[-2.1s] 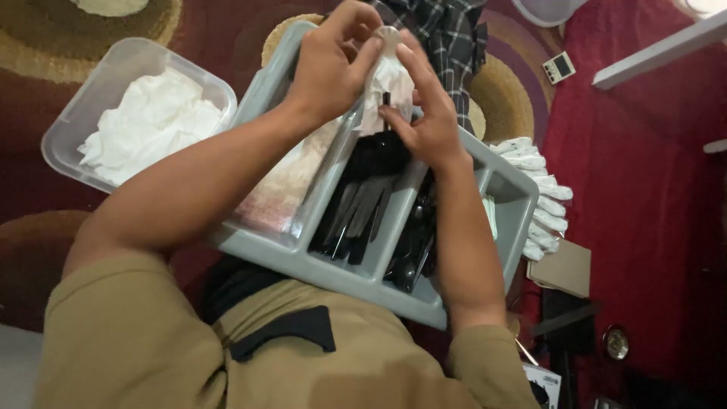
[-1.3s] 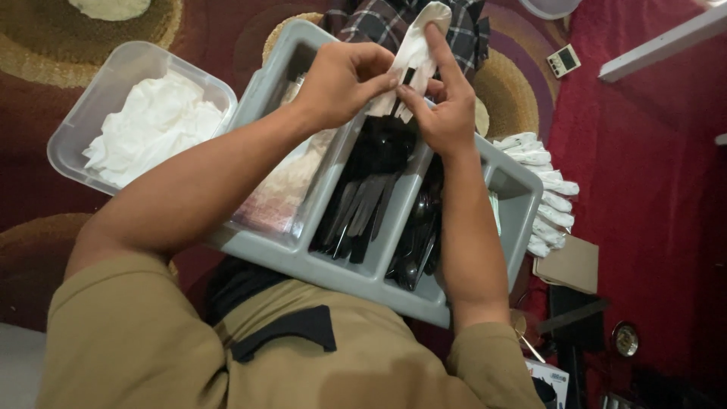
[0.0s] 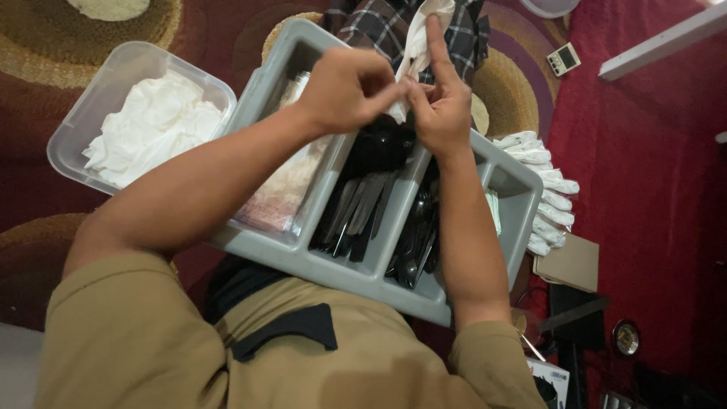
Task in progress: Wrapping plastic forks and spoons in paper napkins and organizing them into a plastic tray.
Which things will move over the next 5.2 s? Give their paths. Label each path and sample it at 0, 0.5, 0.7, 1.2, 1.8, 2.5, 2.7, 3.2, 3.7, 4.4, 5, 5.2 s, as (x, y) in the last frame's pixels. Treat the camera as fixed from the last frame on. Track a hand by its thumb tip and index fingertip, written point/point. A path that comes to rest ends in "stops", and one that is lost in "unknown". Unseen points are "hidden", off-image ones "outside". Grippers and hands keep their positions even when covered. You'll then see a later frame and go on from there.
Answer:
black plastic cutlery in white napkin: (415, 55) (394, 64) (394, 63) (392, 65) (420, 49) (436, 49) (433, 50) (433, 49) (446, 46) (448, 39) (440, 40) (441, 38)
left hand: (407, 85)/(382, 99) (399, 79)/(379, 87) (394, 77)/(384, 79) (396, 77)/(379, 77) (396, 95)/(418, 46) (397, 75)/(404, 69) (394, 78)/(399, 73) (387, 84)/(404, 84) (406, 96)/(416, 85) (408, 89)/(406, 107) (397, 88)/(384, 102) (396, 85)/(380, 100)
right hand: (406, 81)/(434, 23) (391, 92)/(404, 38) (393, 88)/(402, 40) (401, 94)/(403, 40) (402, 86)/(439, 27) (420, 77)/(462, 22) (421, 82)/(456, 24) (420, 81)/(456, 23) (427, 82)/(476, 17) (421, 77)/(472, 18) (409, 81)/(472, 16) (402, 87)/(474, 15)

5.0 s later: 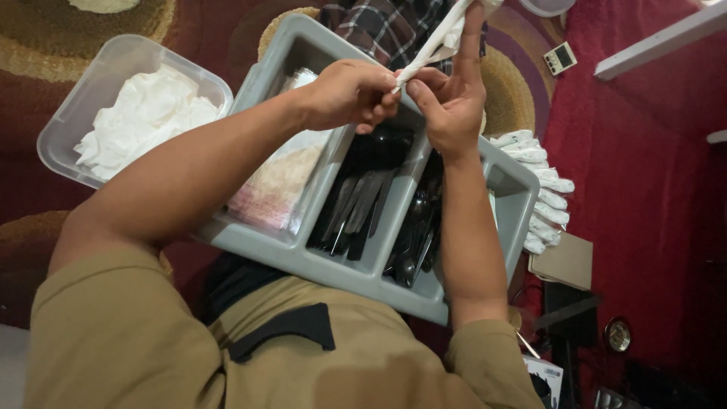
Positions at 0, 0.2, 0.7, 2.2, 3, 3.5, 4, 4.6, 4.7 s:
black plastic cutlery in white napkin: (441, 38) (442, 36) (455, 34) hidden hidden hidden (431, 71) (486, 59) (500, 69)

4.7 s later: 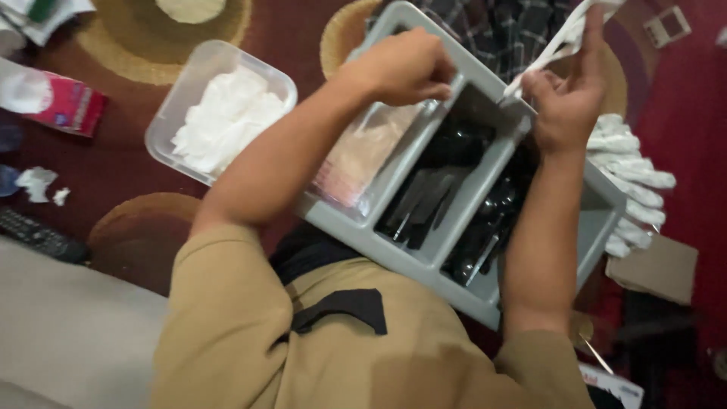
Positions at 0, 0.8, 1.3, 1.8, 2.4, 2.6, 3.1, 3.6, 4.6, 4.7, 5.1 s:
black plastic cutlery in white napkin: (559, 45) (605, 113) (626, 145) (630, 140) (635, 134) (647, 132) (528, 135) (516, 139) (515, 131) stops
green and white toothpick packet: hidden hidden hidden hidden hidden (649, 217) (507, 162) (498, 159) (501, 153) stops
left hand: (442, 91)/(436, 92) (440, 120)/(435, 115) (508, 162)/(501, 156) (549, 246)/(540, 251) (579, 255)/(571, 255) (635, 226)/(625, 216) (525, 145)/(532, 137) (512, 150)/(503, 149) (385, 124)/(384, 111) (374, 107)/(387, 103) (387, 101)/(402, 90)

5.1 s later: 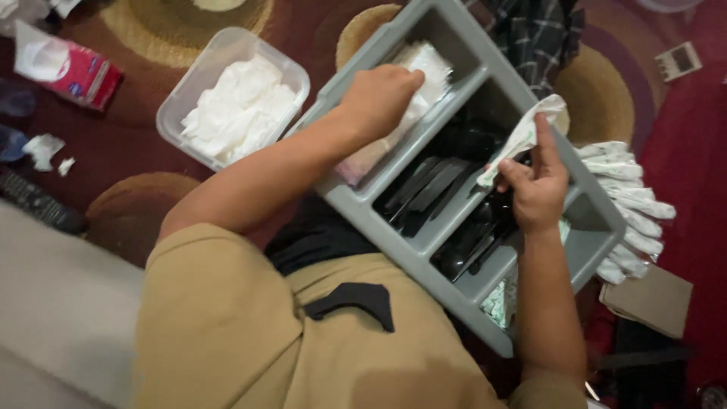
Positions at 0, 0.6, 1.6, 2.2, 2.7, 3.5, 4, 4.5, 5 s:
black plastic cutlery in white napkin: (521, 137) (552, 148) (529, 156) (556, 152) (535, 154) (539, 154) (539, 157) (534, 156) (484, 169)
green and white toothpick packet: (505, 158) (530, 169) (510, 171) (531, 164) (514, 168) (517, 168) (517, 171) (513, 171) (474, 188)
clear plastic sleeve: (411, 108) (503, 141) (522, 136) (519, 132) (520, 130) (505, 133) (504, 123) (500, 114) (504, 54)
left hand: (397, 98)/(413, 89) (517, 117)/(534, 96) (513, 128)/(540, 89) (517, 127)/(489, 125) (496, 132)/(489, 140) (471, 95)/(432, 94) (501, 155)/(496, 166) (498, 149)/(497, 152) (514, 90)/(504, 85)
right hand: (501, 163)/(541, 118) (527, 177)/(576, 131) (500, 182)/(555, 141) (523, 168)/(589, 140) (506, 178)/(565, 139) (508, 180)/(568, 141) (510, 179)/(575, 140) (504, 178)/(562, 139) (469, 196)/(493, 150)

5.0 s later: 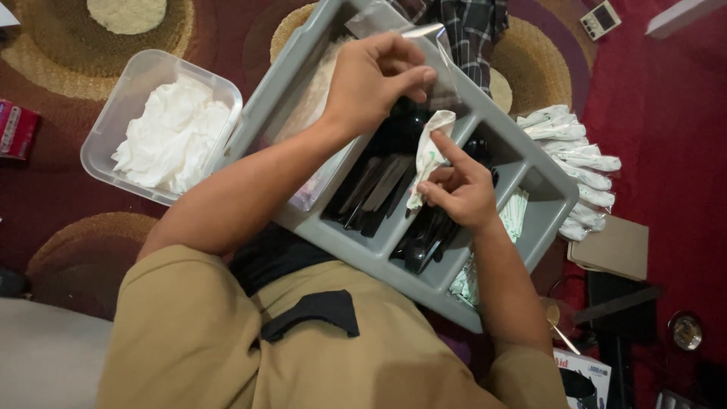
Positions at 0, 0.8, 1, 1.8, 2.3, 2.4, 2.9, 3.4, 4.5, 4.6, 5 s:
black plastic cutlery in white napkin: (429, 156) (431, 150) (431, 148) (427, 147) (431, 134) (437, 119) (436, 107) (438, 110) (447, 109) (446, 108) (434, 110)
green and white toothpick packet: (424, 176) (426, 173) (426, 170) (424, 171) (429, 163) (432, 158) (444, 132) (445, 133) (452, 126) (452, 125) (446, 131)
clear plastic sleeve: (418, 41) (408, 60) (408, 62) (417, 87) (429, 83) (426, 73) (418, 52) (423, 54) (432, 62) (428, 59) (425, 93)
left hand: (436, 75)/(424, 72) (436, 111)/(430, 103) (432, 111)/(425, 104) (419, 151)/(412, 138) (441, 152)/(426, 142) (447, 133)/(431, 126) (449, 111)/(439, 104) (451, 118)/(443, 109) (452, 144)/(439, 131) (451, 151)/(437, 135) (454, 114)/(445, 114)
right hand: (421, 185)/(435, 135) (421, 180)/(440, 141) (423, 180)/(457, 147) (420, 179)/(453, 135) (428, 173)/(452, 134) (432, 169)/(447, 146) (448, 150)/(448, 141) (447, 153)/(453, 136) (455, 144)/(475, 132) (458, 144)/(478, 132) (452, 148)/(475, 143)

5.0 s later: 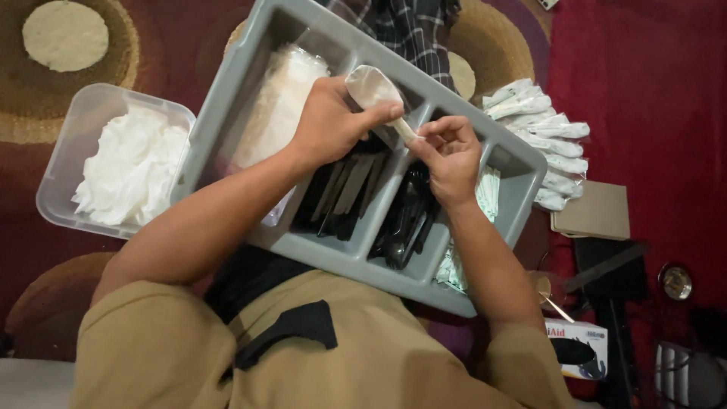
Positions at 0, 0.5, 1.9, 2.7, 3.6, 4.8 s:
black plastic cutlery in white napkin: (386, 106) (380, 97) (360, 74) (388, 151) (389, 179) (396, 134)
green and white toothpick packet: (401, 125) (398, 118) (378, 105) (376, 181) (366, 200) (381, 164)
clear plastic sleeve: (374, 90) (372, 87) (367, 92) (382, 168) (375, 192) (388, 151)
left hand: (402, 107)/(395, 109) (401, 106)/(394, 110) (398, 103)/(385, 93) (387, 193)/(370, 189) (374, 211)/(356, 205) (391, 174)/(368, 174)
right hand: (412, 140)/(435, 132) (414, 143)/(432, 128) (440, 144)/(438, 135) (434, 158)/(411, 116) (440, 128)/(418, 126) (439, 157)/(411, 137)

